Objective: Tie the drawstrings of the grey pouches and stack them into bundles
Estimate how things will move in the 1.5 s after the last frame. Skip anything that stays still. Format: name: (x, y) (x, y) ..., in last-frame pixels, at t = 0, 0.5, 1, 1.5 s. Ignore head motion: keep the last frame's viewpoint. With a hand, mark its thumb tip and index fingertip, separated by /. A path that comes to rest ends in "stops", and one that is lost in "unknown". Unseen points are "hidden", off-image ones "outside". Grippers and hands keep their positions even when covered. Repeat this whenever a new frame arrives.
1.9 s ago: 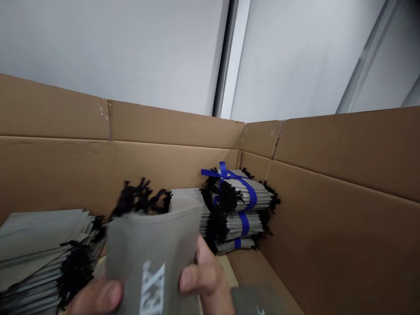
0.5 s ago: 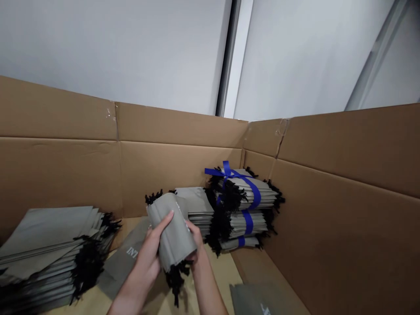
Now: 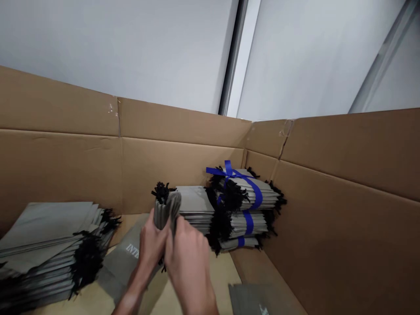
bunch of grey INTEX drawstring pouches: (164, 234) (152, 252) (155, 245) (155, 252)
right hand: (176, 234)/(172, 229) (174, 235)/(160, 227) (171, 230)/(164, 230) (161, 222)/(161, 228)

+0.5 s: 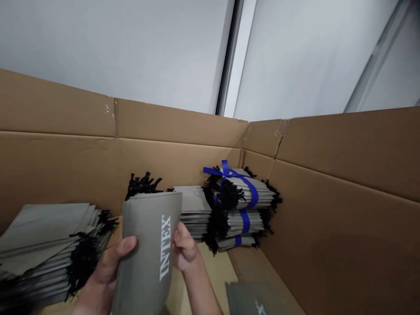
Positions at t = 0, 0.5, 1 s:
right hand: (169, 234)/(157, 228) (167, 230)/(161, 230) (158, 222)/(158, 228)

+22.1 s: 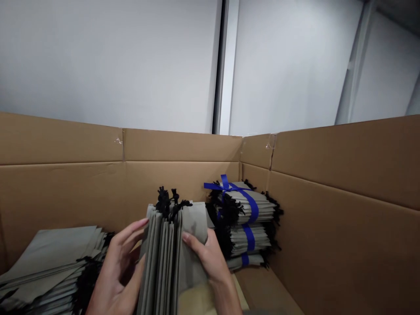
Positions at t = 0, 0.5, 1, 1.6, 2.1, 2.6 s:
left hand: (147, 247)/(145, 226) (160, 246)/(160, 237) (151, 245)/(153, 238) (151, 246)/(155, 236) (148, 243)/(146, 226) (144, 242)/(146, 230)

